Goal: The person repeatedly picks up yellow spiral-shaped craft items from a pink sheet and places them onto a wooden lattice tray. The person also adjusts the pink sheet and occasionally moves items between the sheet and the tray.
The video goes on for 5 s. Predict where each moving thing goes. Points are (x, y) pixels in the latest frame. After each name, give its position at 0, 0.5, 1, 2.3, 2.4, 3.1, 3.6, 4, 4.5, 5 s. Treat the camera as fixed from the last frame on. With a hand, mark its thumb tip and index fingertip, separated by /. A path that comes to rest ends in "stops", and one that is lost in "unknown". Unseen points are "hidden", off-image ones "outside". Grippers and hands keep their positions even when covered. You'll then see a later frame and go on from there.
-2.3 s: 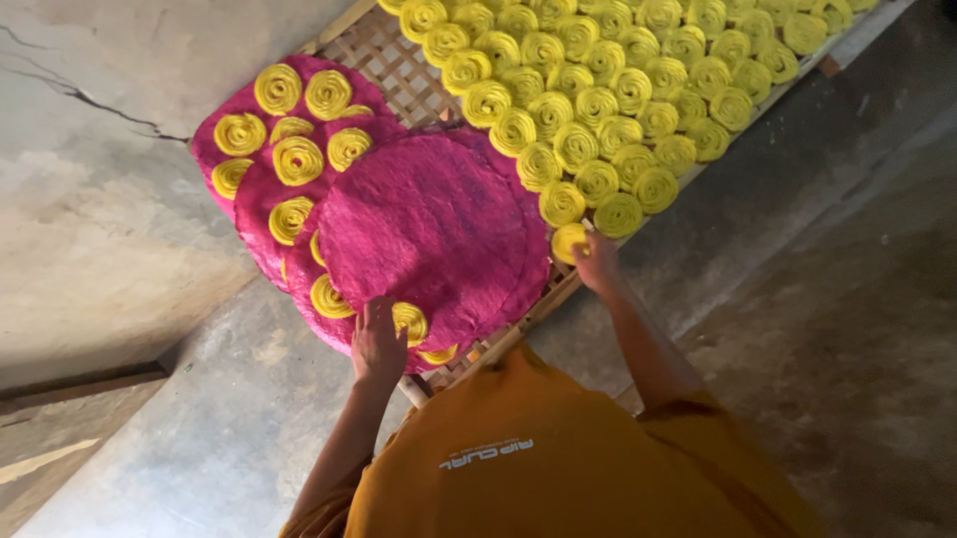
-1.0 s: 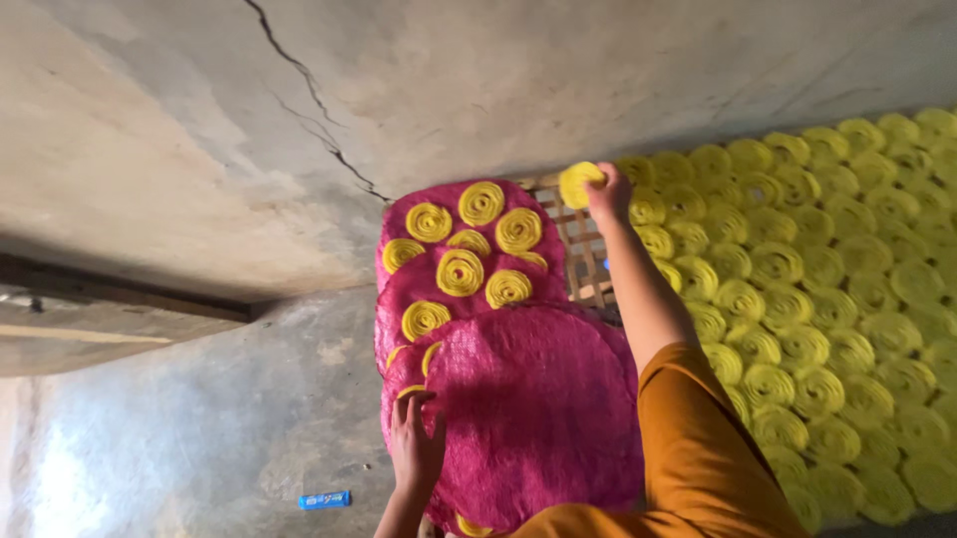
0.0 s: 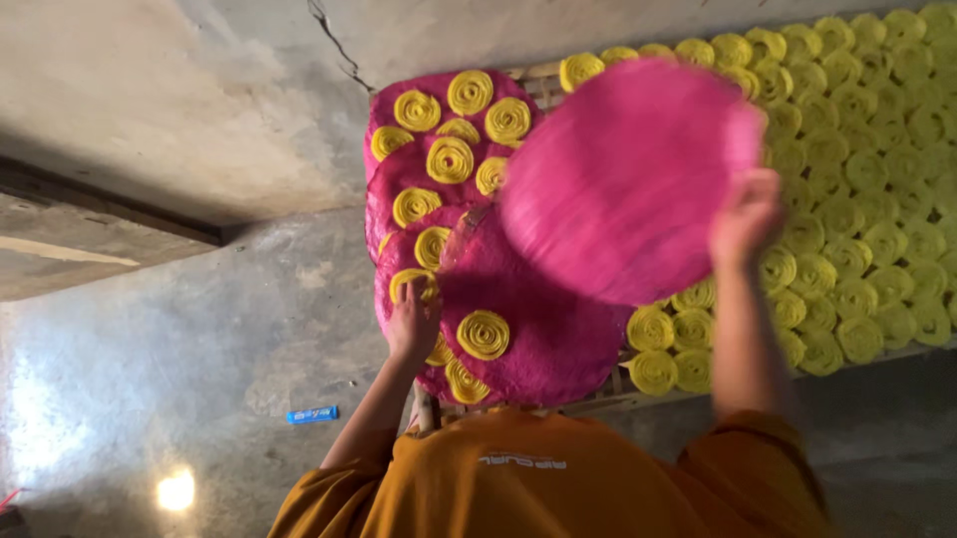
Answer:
yellow spiral coil: (483, 333) (483, 333) (436, 330) (578, 181) (602, 138) (595, 107) (609, 105) stops
yellow spiral coil: hidden hidden hidden hidden hidden hidden (512, 196) (512, 196) (588, 199) (628, 132)
yellow spiral coil: hidden hidden hidden hidden hidden hidden (449, 238) (449, 238) (449, 238) (472, 236)
round pink sheet: (628, 179) (772, 238) (772, 238) (772, 238) (772, 238) (772, 238) (772, 238) hidden hidden hidden
round pink sheet: (531, 317) (518, 313) (491, 290) (484, 270) (485, 269) (493, 270) (637, 264) (801, 224) stops
left hand: (437, 298)/(420, 279) (438, 298)/(423, 286) (397, 271)/(393, 265) (390, 296)/(388, 291) (390, 297)/(388, 292) (396, 293)/(390, 285) (478, 285)/(475, 264) (496, 212)/(478, 197) (554, 231)/(550, 211) (461, 243)/(446, 227)
right hand: (743, 181)/(737, 189) (708, 242)/(714, 227) (624, 239)/(621, 231) (579, 182)/(587, 167) (594, 145)/(602, 135) (604, 111)/(621, 81) (685, 257)/(691, 248) (861, 267)/(887, 265) (576, 198)/(573, 197) (616, 139)/(626, 118)

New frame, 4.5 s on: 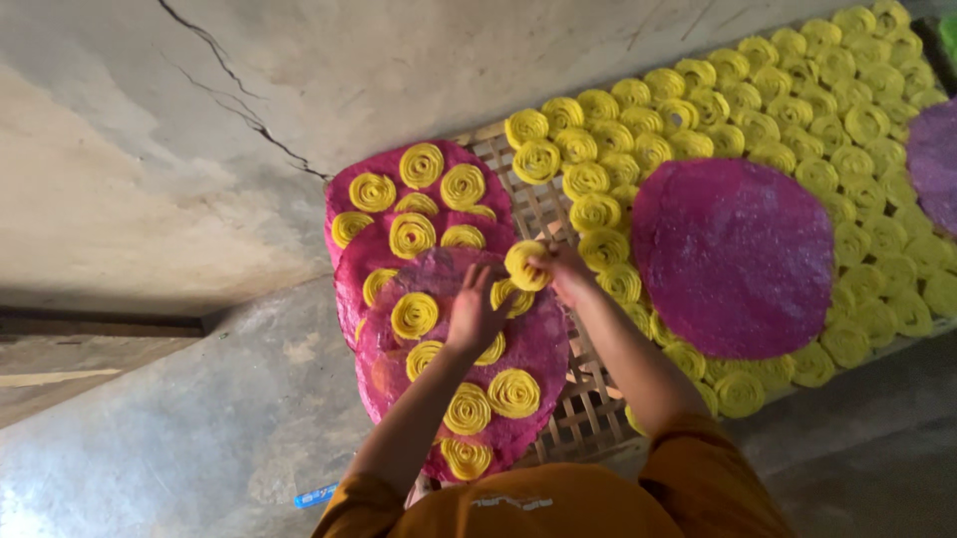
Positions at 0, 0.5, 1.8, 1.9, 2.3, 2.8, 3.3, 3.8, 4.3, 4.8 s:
yellow spiral coil: (528, 265) (562, 188) stops
yellow spiral coil: (414, 315) (429, 309) (570, 218) stops
yellow spiral coil: (513, 297) (513, 297) (520, 297) (537, 306) (559, 269) (580, 244) stops
yellow spiral coil: (487, 347) (487, 347) (487, 347) (487, 347) (487, 347) (494, 333) (594, 286) (592, 276) stops
yellow spiral coil: (425, 360) (425, 360) (425, 360) (425, 360) (425, 360) (425, 360) (458, 345) (501, 366) (597, 311) (602, 312)
yellow spiral coil: (513, 392) (513, 392) (513, 392) (513, 392) (513, 392) (513, 392) (513, 392) (513, 392) (513, 392) (567, 377)
left hand: (509, 293)/(501, 274) (424, 314)/(407, 299) (515, 302)/(506, 284) (541, 310)/(532, 298) (469, 343)/(462, 314) (503, 339)/(495, 322) (456, 343)/(443, 314) (508, 372)/(504, 356) (531, 368)/(533, 341) (558, 381)/(557, 363)
right hand: (533, 250)/(530, 248) (563, 186)/(568, 165) (551, 271)/(561, 266) (550, 295)/(536, 305) (560, 272)/(567, 264) (547, 315)/(538, 319) (601, 286)/(615, 273) (540, 362)/(531, 360) (604, 317)/(619, 310) (596, 358)/(588, 356)

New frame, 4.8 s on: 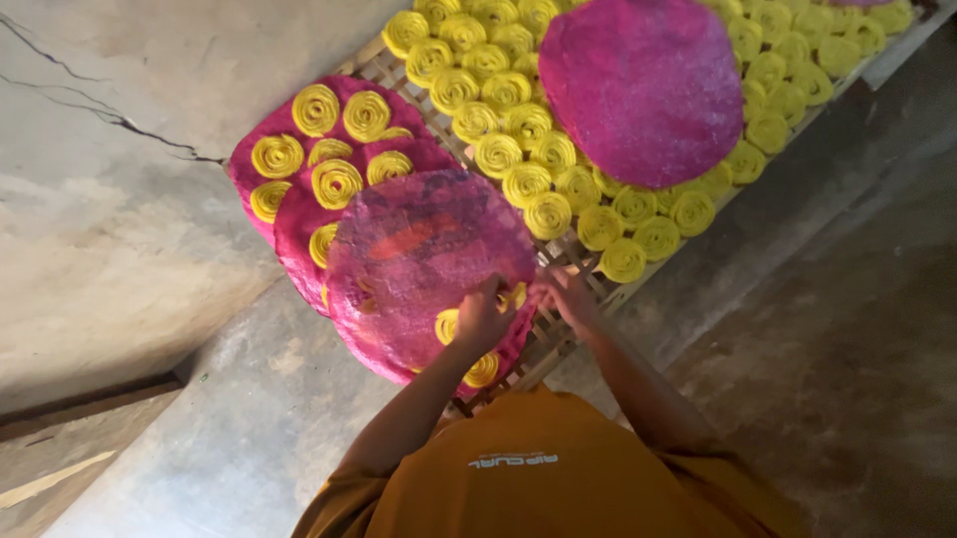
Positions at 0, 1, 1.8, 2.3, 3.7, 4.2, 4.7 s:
yellow spiral coil: (513, 296) (588, 255) (575, 270) stops
yellow spiral coil: (450, 326) (486, 330) (602, 283) (586, 309) stops
stained translucent pink sheet: (429, 269) (429, 269) (429, 269) (441, 274) (592, 139) stops
pink sheet with yellow spirals: hidden hidden hidden hidden (357, 347) (322, 285) (278, 291)
left hand: (516, 302)/(508, 286) (482, 329)/(475, 310) (500, 339)/(501, 323) (439, 334)/(433, 319) (311, 371)/(309, 378) (280, 322)/(276, 329) (221, 311)/(220, 315)
right hand: (545, 266)/(539, 267) (593, 255)/(603, 229) (605, 292)/(624, 266) (494, 210)/(500, 192) (426, 264)/(429, 264) (398, 208)/(407, 184) (363, 193)/(374, 184)

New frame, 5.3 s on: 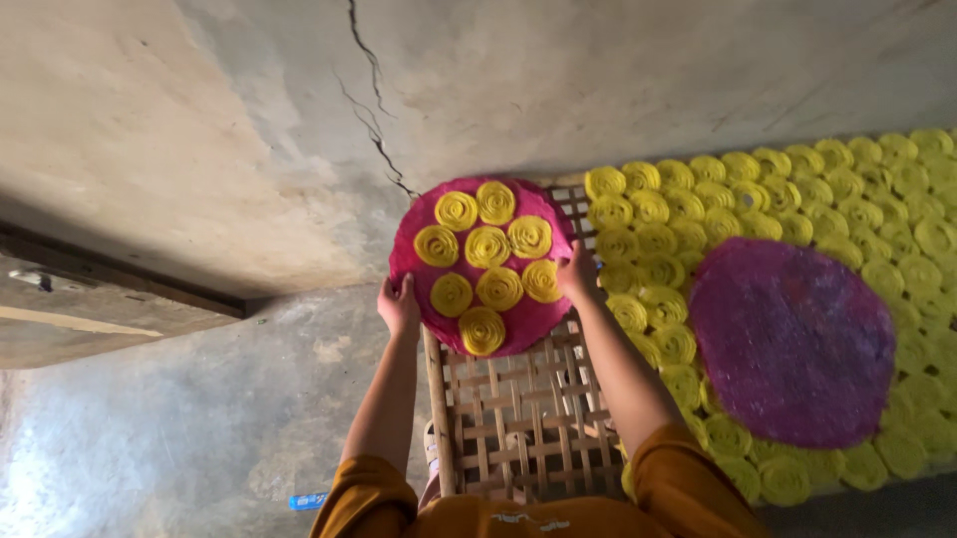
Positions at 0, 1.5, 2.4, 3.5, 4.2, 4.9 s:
pink sheet with yellow spirals: (483, 269) (520, 390) stops
left hand: (409, 274)/(405, 277) (473, 356)/(460, 339) (493, 317)/(491, 305) (507, 324)/(503, 304) (457, 387)/(445, 370) (463, 381)/(448, 364)
right hand: (559, 251)/(572, 236) (541, 355)/(541, 343) (589, 189)/(591, 186) (557, 201)/(551, 195) (549, 258)/(547, 243) (559, 343)/(560, 349)

